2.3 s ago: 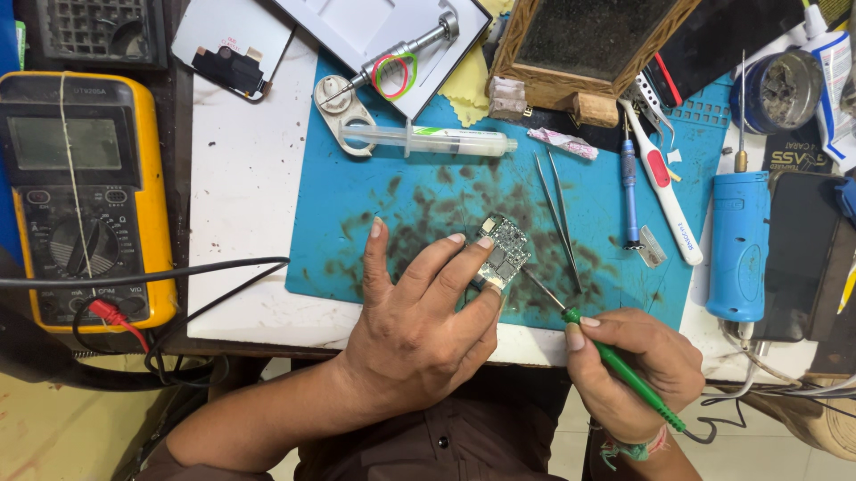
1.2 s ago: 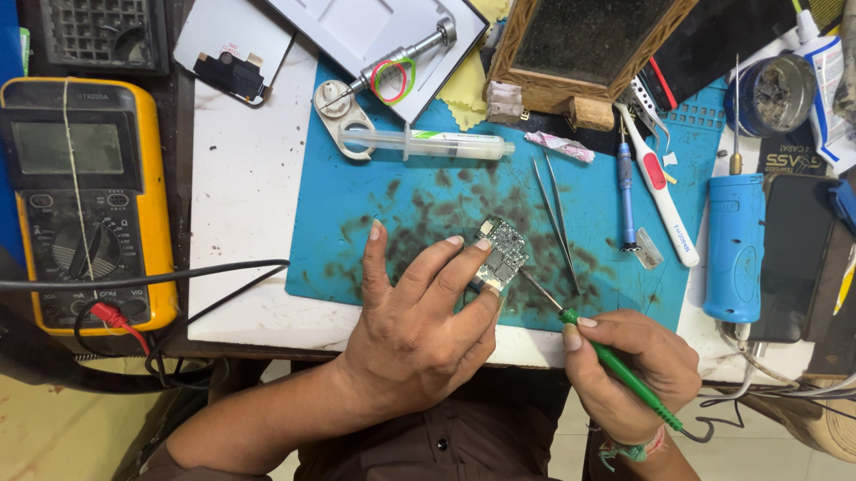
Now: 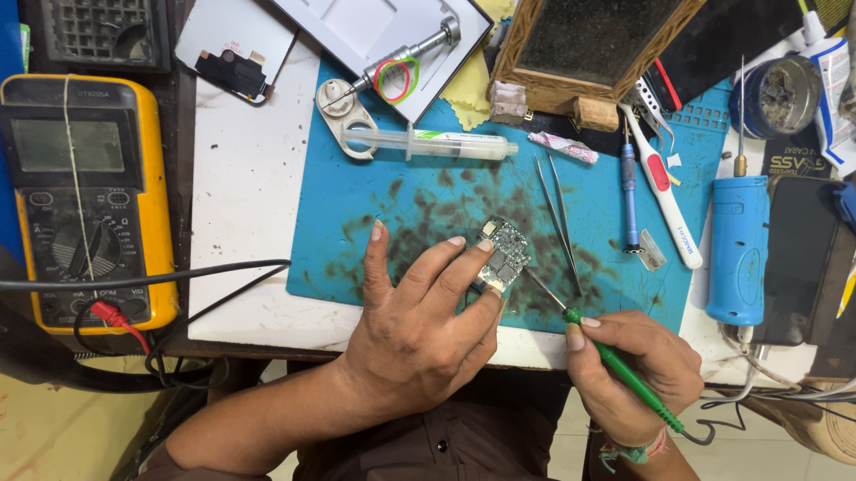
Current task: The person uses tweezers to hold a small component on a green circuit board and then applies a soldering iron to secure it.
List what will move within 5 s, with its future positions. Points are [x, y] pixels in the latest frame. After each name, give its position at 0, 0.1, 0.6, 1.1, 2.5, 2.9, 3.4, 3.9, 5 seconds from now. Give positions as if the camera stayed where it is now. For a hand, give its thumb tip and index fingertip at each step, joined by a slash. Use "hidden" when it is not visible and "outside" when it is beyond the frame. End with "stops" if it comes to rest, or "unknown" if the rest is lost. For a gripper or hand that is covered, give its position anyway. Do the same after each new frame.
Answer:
green soldering iron: [607, 357] [607, 357] [605, 358] [606, 357] [603, 365] [599, 366] [597, 369] [600, 369] [594, 375]
right hand: [576, 327]/[589, 320] [575, 328]/[588, 319] [575, 329]/[588, 320] [574, 326]/[589, 319] [572, 335]/[585, 329] [570, 336]/[583, 331] [567, 336]/[581, 332] [570, 335]/[583, 331] [562, 340]/[577, 338]

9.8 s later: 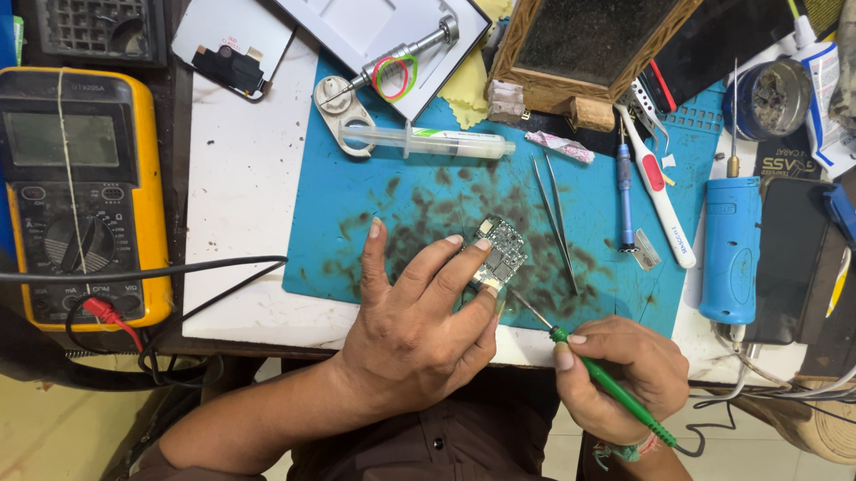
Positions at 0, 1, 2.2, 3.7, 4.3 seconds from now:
green soldering iron: [597, 373] [597, 366] [617, 357] [597, 338] [571, 368]
small green circuit board: [498, 254] [498, 252] [490, 278] [449, 275] [455, 272]
left hand: [493, 320]/[482, 299] [493, 320]/[482, 297] [492, 326]/[487, 267] [449, 313]/[452, 239] [448, 323]/[440, 303]
right hand: [563, 339]/[579, 337] [568, 334]/[582, 329] [591, 323]/[607, 321] [569, 317]/[583, 306] [538, 337]/[555, 336]

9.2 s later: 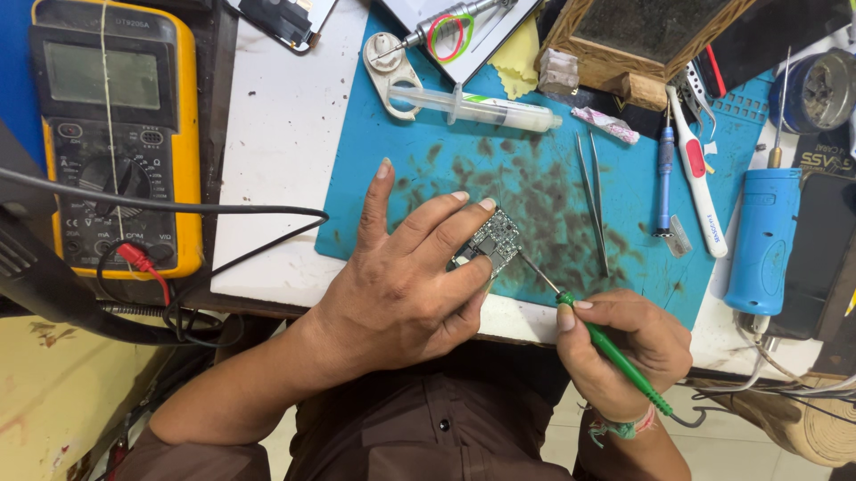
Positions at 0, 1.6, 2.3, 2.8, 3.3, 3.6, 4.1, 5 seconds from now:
green soldering iron: [599, 339] [600, 345] [605, 325] [611, 325] [610, 328] [648, 344] [648, 309] [717, 353]
long metal tweezers: [594, 204] [594, 204] [594, 204] [594, 204] [594, 204] [594, 204] [592, 203] [655, 293]
clear plastic syringe: [476, 108] [476, 108] [476, 108] [476, 108] [476, 108] [476, 108] [476, 108] [497, 126]
left hand: [480, 291]/[471, 276] [480, 297]/[476, 273] outside unknown
right hand: [568, 308]/[585, 304] [570, 316]/[586, 313] [582, 297]/[601, 302] [585, 289]/[600, 298] [584, 293]/[597, 298] [627, 310]/[628, 282] [615, 266]/[641, 262] [662, 300]/[692, 295]

